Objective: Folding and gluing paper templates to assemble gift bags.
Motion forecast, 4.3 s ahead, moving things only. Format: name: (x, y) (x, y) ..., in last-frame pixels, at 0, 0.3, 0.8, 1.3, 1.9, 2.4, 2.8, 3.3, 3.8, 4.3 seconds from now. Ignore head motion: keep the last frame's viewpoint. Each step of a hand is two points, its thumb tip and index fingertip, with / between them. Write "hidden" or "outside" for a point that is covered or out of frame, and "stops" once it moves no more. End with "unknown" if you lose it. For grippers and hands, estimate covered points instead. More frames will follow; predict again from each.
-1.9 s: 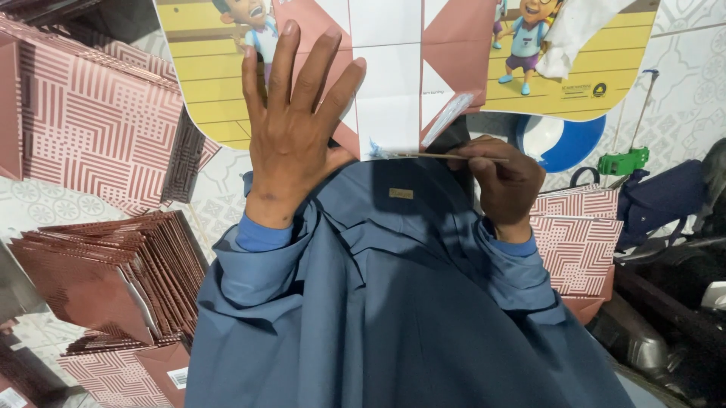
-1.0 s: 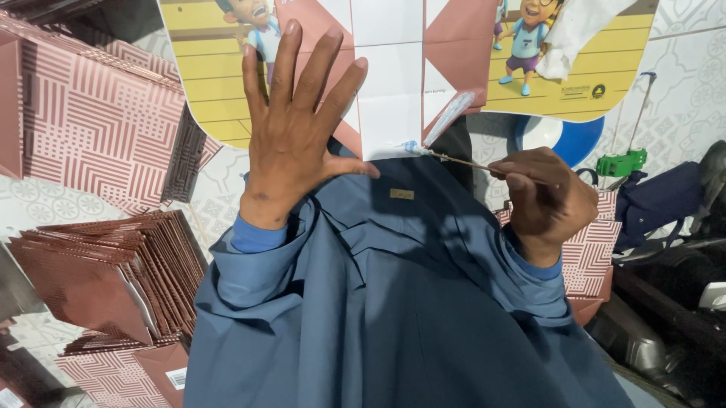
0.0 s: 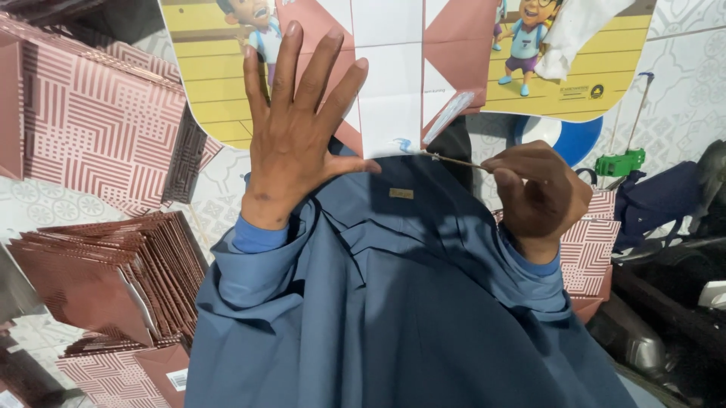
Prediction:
pink patterned paper gift bag: (389, 62) (384, 32) outside outside (389, 43) (393, 47) (396, 48) (393, 45) (386, 45) (386, 44)
thin wooden glue brush: (471, 164) (504, 123) (573, 38) outside (538, 49) (379, 128) (393, 135) (399, 165) (382, 152) (415, 167)
left hand: (384, 171)/(367, 63) (389, 178)/(363, 57) (391, 168)/(361, 50) (386, 180)/(355, 48) (374, 176)/(328, 49) (375, 168)/(320, 44) (377, 165)/(325, 44) (376, 161)/(326, 39) (373, 167)/(320, 41) (377, 170)/(320, 38)
right hand: (494, 165)/(503, 164) (687, 113)/(663, 118) outside outside (645, 65)/(628, 68) (413, 132)/(400, 136) (439, 148)/(424, 144) (425, 185)/(419, 187) (402, 181)/(393, 169) (450, 233)/(435, 195)

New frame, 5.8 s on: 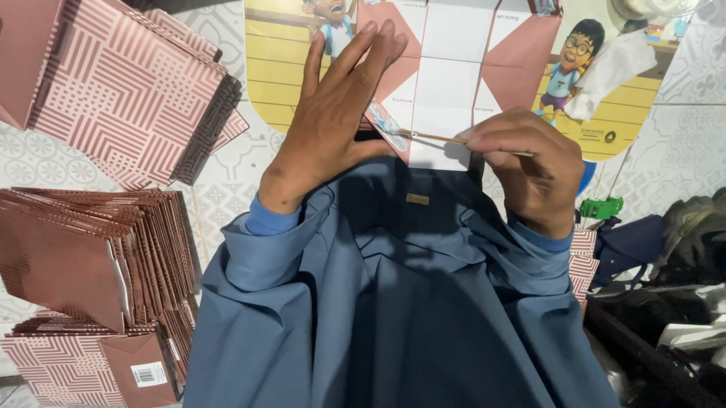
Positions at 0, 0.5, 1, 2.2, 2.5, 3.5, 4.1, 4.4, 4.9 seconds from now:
pink patterned paper gift bag: (450, 63) (458, 64) (468, 52) (486, 35) (482, 37) (475, 33) (469, 34) (467, 38) (469, 29)
thin wooden glue brush: (454, 141) (528, 145) hidden (706, 47) stops
left hand: (401, 163)/(388, 45) (396, 148)/(394, 43) (369, 135)/(392, 42) (391, 65)/(437, 34) (398, 168)/(428, 45) (463, 90)/(484, 31) (463, 95)/(472, 30) (445, 64)/(456, 0) (434, 64)/(464, 10)
right hand: (478, 157)/(476, 145) (626, 156)/(619, 156) outside (551, 81)/(535, 43) (527, 172)/(528, 50) (480, 87)/(487, 42) (481, 39)/outside (480, 47)/outside (482, 47)/outside

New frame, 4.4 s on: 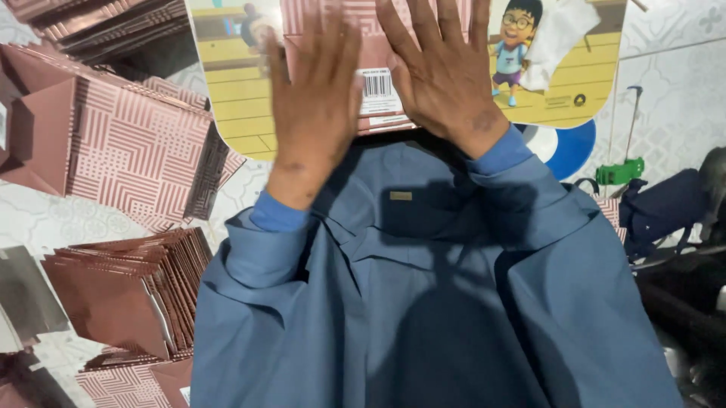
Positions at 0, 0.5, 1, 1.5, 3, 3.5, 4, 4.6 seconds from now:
pink patterned paper gift bag: (377, 48) (375, 40) (382, 41) (383, 42) (369, 46) (371, 52) (371, 66) (382, 61)
left hand: (364, 76)/(353, 20) (358, 78)/(361, 26) (371, 91)/(371, 40) (369, 91)/(371, 41) (354, 69)/(316, 15) (358, 74)/(315, 21) (353, 61)/(320, 13) (303, 60)/(255, 8)
right hand: (394, 52)/outside (394, 51)/outside (410, 48)/outside (409, 58)/outside (341, 34)/outside (381, 31)/outside (381, 33)/(382, 20) (453, 16)/(443, 3)

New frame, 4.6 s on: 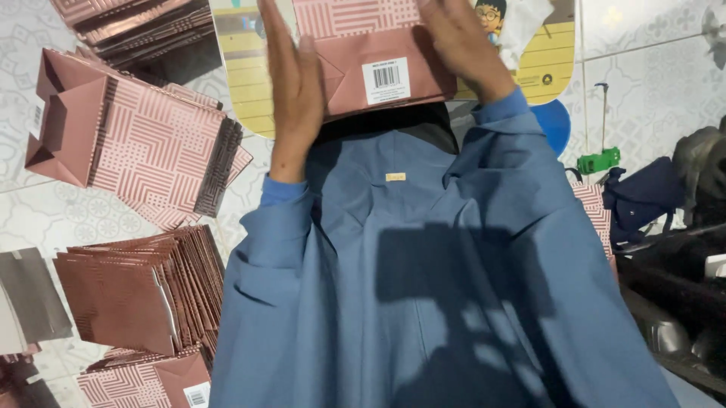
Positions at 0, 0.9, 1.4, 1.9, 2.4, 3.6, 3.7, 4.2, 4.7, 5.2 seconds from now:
white wiping tissue: (522, 27) (522, 27) (469, 21) (341, 66) (342, 63) (348, 59) (349, 60) (397, 64) (525, 28) (513, 21)
left hand: (307, 43)/(268, 1) (356, 78)/(296, 20) (353, 95)/(333, 32) (356, 100)/(338, 37) (362, 102)/(338, 37) (355, 100)/(337, 39) (355, 101)/(336, 41) (359, 107)/(333, 40) (359, 98)/(336, 34) (410, 96)/(400, 51)
right hand: (428, 4)/(420, 1) (430, 48)/outside (476, 42)/(472, 14) (351, 98)/(336, 80) (354, 95)/(341, 84) (352, 97)/(342, 74) (354, 84)/(345, 73) (405, 66)/(392, 46) (520, 29)/(546, 7) (518, 26)/(522, 19)

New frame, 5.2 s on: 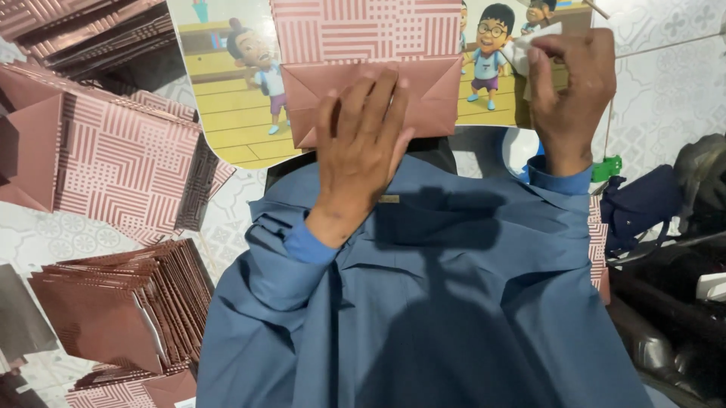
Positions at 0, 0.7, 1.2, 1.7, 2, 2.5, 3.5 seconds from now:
pink patterned paper gift bag: (370, 63) (367, 66) (377, 78) (364, 64) (365, 66) (368, 68) (372, 67)
white wiping tissue: (529, 50) (528, 90) stops
left hand: (408, 124)/(399, 80) (405, 128)/(395, 84) (381, 131)/(365, 89) (405, 128)/(396, 82) (407, 131)/(393, 82) (403, 130)/(392, 82) (388, 125)/(378, 91)
right hand: (533, 50)/(538, 44) (491, 52)/(510, 4) (357, 61)/(345, 30) (462, 21)/(453, 11) (456, 78)/(456, 57) (407, 88)/(455, 15) (370, 67)/(359, 5)

